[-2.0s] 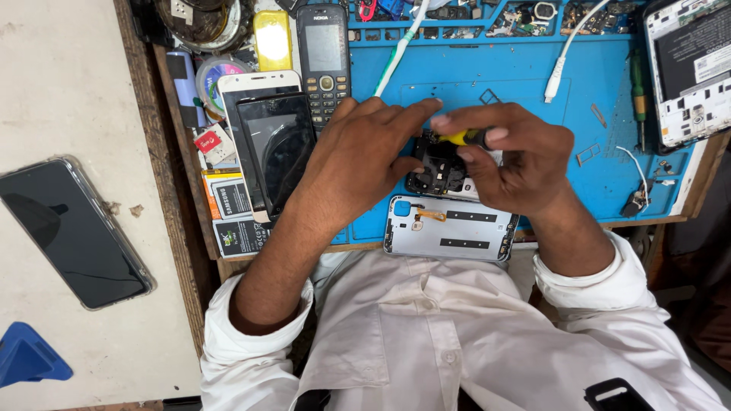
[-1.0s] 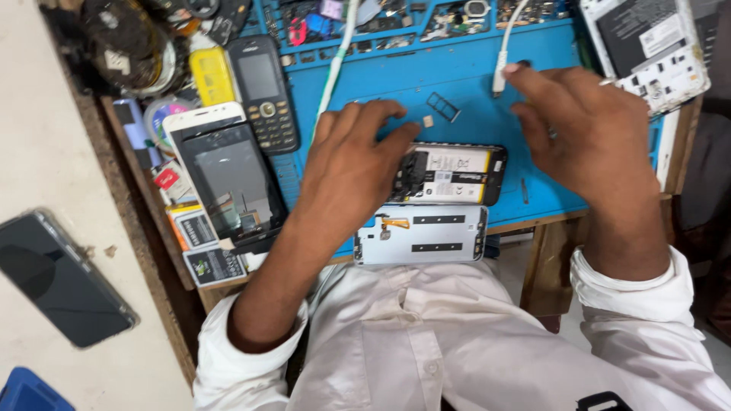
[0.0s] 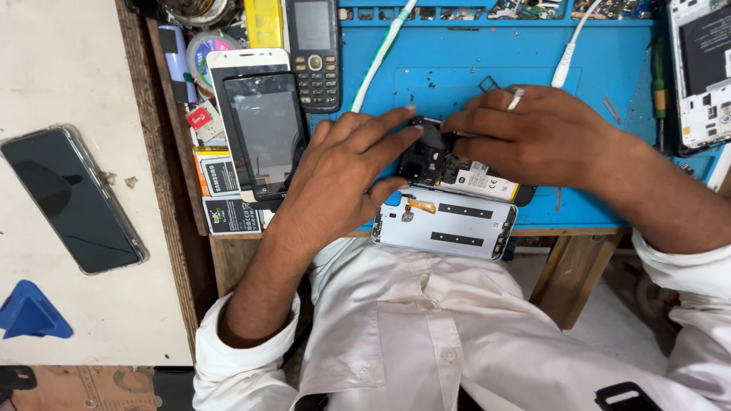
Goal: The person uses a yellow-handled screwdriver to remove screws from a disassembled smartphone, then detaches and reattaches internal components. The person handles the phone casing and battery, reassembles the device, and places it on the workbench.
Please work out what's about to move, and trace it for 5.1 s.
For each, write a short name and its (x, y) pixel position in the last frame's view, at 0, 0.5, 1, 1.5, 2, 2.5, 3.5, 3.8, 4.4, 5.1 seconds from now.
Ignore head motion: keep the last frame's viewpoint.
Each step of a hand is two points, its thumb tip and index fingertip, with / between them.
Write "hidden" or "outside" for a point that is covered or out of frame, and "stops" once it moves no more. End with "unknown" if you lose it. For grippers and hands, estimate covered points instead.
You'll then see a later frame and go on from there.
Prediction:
opened smartphone with exposed battery: (466, 163) (460, 162) (462, 165) (454, 166) (457, 163) (454, 162) (528, 123) (558, 128) (503, 117) (481, 107)
black plastic motherboard cover: (428, 154) (434, 154) (438, 155) (432, 153) (491, 76) (498, 80) stops
silver-blue phone back cover: (444, 223) (444, 223) (444, 223) (444, 223) (444, 223) (444, 223) (427, 206) (427, 195) (466, 202) (466, 202)
left hand: (403, 192)/(414, 134) (399, 190)/(414, 128) (402, 188)/(421, 122) (400, 187)/(415, 112) (399, 187)/(418, 100) (397, 184)/(410, 119) (360, 184)/(377, 165) (369, 168)/(395, 143) (503, 125)/(556, 40) (467, 115)/(488, 66)
right hand: (474, 153)/(457, 148) (463, 176)/(457, 137) (461, 168)/(453, 130) (461, 148)/(446, 143) (500, 81)/(517, 82) (460, 189)/(478, 143) (558, 120)/(570, 105) (598, 125)/(604, 109) (520, 127)/(547, 90) (525, 93)/(537, 82)

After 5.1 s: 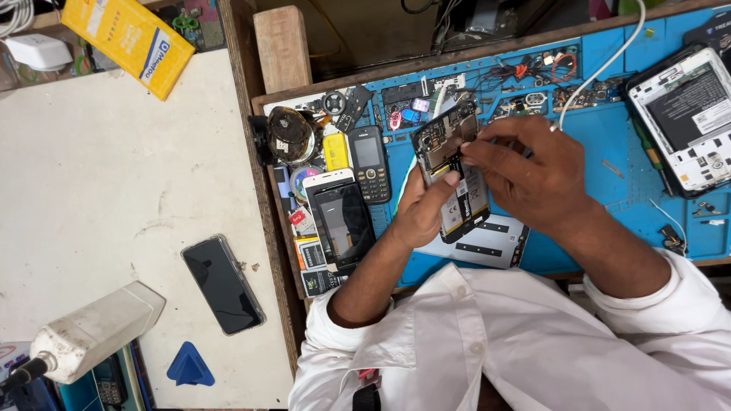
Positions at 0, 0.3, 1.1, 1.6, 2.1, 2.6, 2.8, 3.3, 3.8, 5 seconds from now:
opened smartphone with exposed battery: (453, 169) (455, 173) (453, 172) (456, 172) (454, 174) (455, 175) (454, 172) (448, 165) (441, 161) (445, 169)
left hand: (453, 176)/(462, 143) (468, 184)/(477, 149) (465, 188)/(465, 151) (470, 187)/(474, 152) (465, 190)/(476, 151) (469, 190)/(482, 146) (472, 182)/(479, 139) (462, 166)/(471, 137) (456, 163)/(458, 137) (457, 178)/(426, 112)
right hand: (472, 154)/(468, 147) (472, 162)/(476, 150) (464, 162)/(466, 152) (469, 161)/(476, 153) (477, 180)/(469, 178) (479, 184)/(470, 179) (481, 183)/(464, 173) (482, 167)/(463, 158) (473, 153)/(470, 146) (477, 169)/(450, 148)

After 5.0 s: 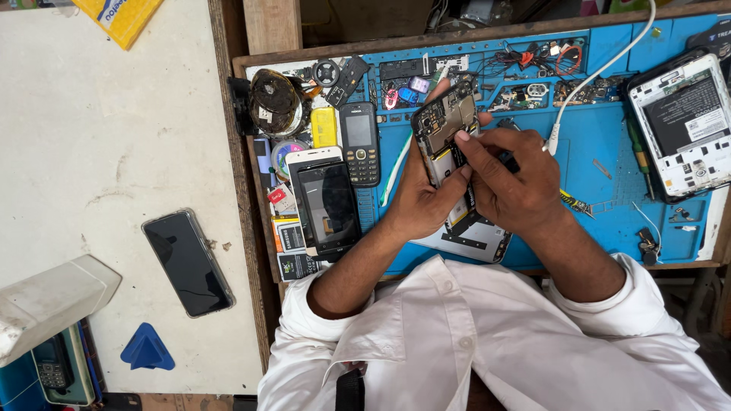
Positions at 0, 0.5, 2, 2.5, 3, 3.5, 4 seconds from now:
left hand: (462, 168)/(438, 93) (459, 166)/(437, 89) (459, 178)/(417, 89) (486, 179)/(414, 91) (490, 187)/(425, 93) (473, 213)/(428, 99) (475, 218)/(429, 98)
right hand: (482, 160)/(461, 136) (480, 159)/(458, 134) (472, 154)/(452, 133) (462, 151)/(451, 132) (459, 162)/(452, 138) (436, 190)/(447, 144) (433, 198)/(454, 151)

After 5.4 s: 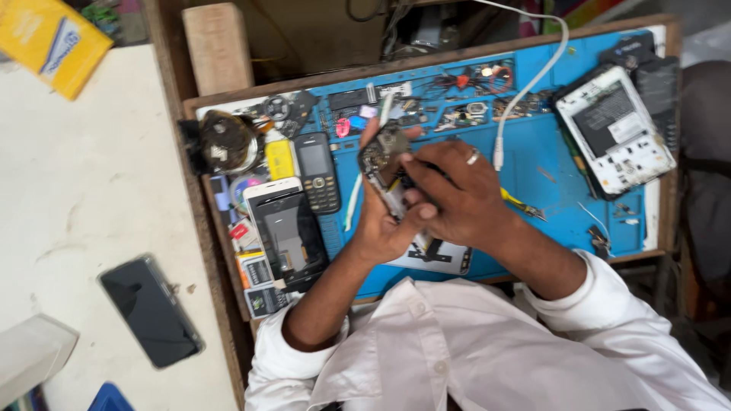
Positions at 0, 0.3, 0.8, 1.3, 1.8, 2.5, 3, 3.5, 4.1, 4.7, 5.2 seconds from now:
opened smartphone with exposed battery: (395, 185) (380, 178) (338, 166) (348, 169) (350, 171) (337, 174) (331, 180) (330, 181) (328, 179) (338, 184) (345, 182)
white charging cable: (528, 89) (528, 89) (542, 88) (548, 99) (550, 98) (534, 95) (542, 94) (546, 94) (542, 81) (553, 84) (578, 81)
left hand: (434, 205)/(373, 123) (403, 185)/(341, 114) (349, 166)/(323, 112) (355, 168)/(328, 106) (362, 170)/(322, 103) (363, 166)/(300, 109) (362, 172)/(305, 116) (360, 171)/(315, 117) (364, 171)/(315, 121) (380, 192)/(324, 128) (386, 231)/(336, 130)
right hand: (406, 190)/(407, 158) (490, 154)/(469, 130) (510, 149)/(497, 142) (435, 190)/(450, 189) (432, 198)/(447, 192) (429, 199)/(447, 196) (427, 207)/(441, 198) (424, 205)/(438, 197) (424, 200)/(433, 189) (432, 211)/(448, 173) (429, 230)/(440, 180)

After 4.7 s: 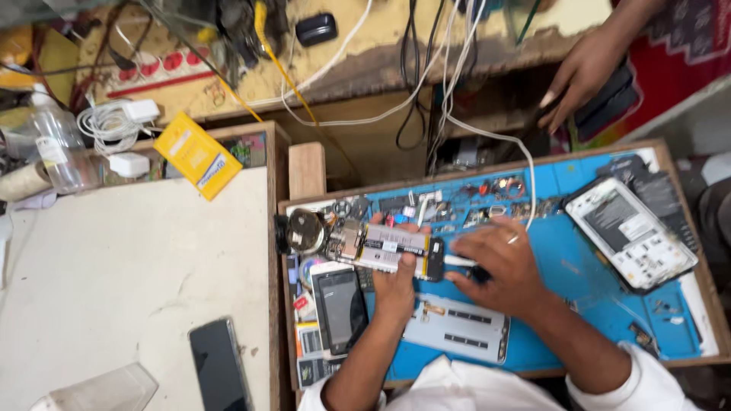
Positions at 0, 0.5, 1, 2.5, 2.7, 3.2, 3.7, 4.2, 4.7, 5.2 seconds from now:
opened smartphone with exposed battery: (385, 250) (389, 245) (409, 235) (437, 226) (442, 228) (444, 223) (442, 230) (435, 236) (438, 239) (442, 247)
white charging cable: (532, 188) (540, 183) (550, 185) (540, 181) (540, 182) (537, 180) (537, 187) (543, 199) (536, 196) (525, 205)
left hand: (412, 254)/(380, 215) (412, 275)/(388, 216) (441, 255)/(396, 214) (411, 231)/(416, 226) (419, 233)/(426, 229) (412, 229)/(415, 210) (402, 229)/(409, 226) (393, 225)/(405, 221) (411, 234)/(413, 227) (449, 250)/(435, 234)
right hand: (453, 275)/(461, 242) (446, 282)/(450, 241) (459, 255)/(458, 241) (470, 251)/(476, 238) (469, 252)/(473, 236) (474, 248)/(474, 231) (464, 251)/(467, 234) (457, 255)/(455, 239) (462, 256)/(460, 242) (456, 282)/(451, 246)

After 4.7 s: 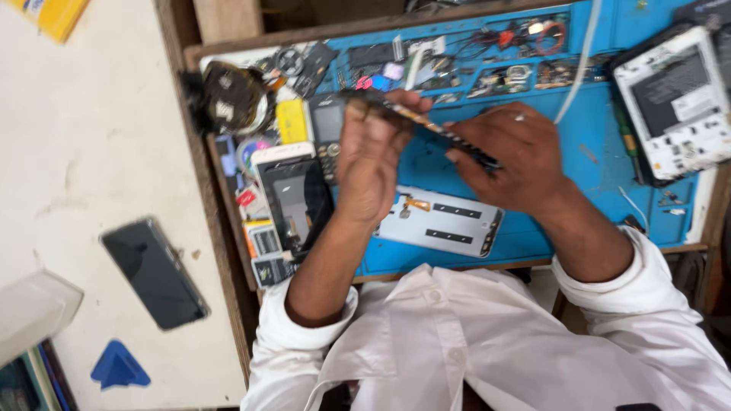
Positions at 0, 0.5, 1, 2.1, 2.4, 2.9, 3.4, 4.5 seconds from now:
opened smartphone with exposed battery: (423, 129) (427, 142) (432, 145) (455, 141) (455, 141) (458, 136) (461, 131) (461, 118)
white charging cable: (583, 63) (566, 79) (549, 95) (596, 84) (603, 80) (601, 76) (600, 67) (567, 55)
left hand: (384, 125)/(386, 111) (439, 147)/(418, 120) (401, 122)/(420, 107) (371, 102)/(406, 104) (367, 104)/(404, 106) (368, 103)/(402, 108) (362, 99)/(405, 94) (372, 98)/(413, 102)
right hand: (451, 151)/(453, 134) (444, 190)/(443, 142) (464, 175)/(435, 130) (491, 155)/(430, 120) (498, 150)/(428, 117) (512, 145)/(432, 117) (522, 135)/(432, 109) (519, 104)/(435, 86)

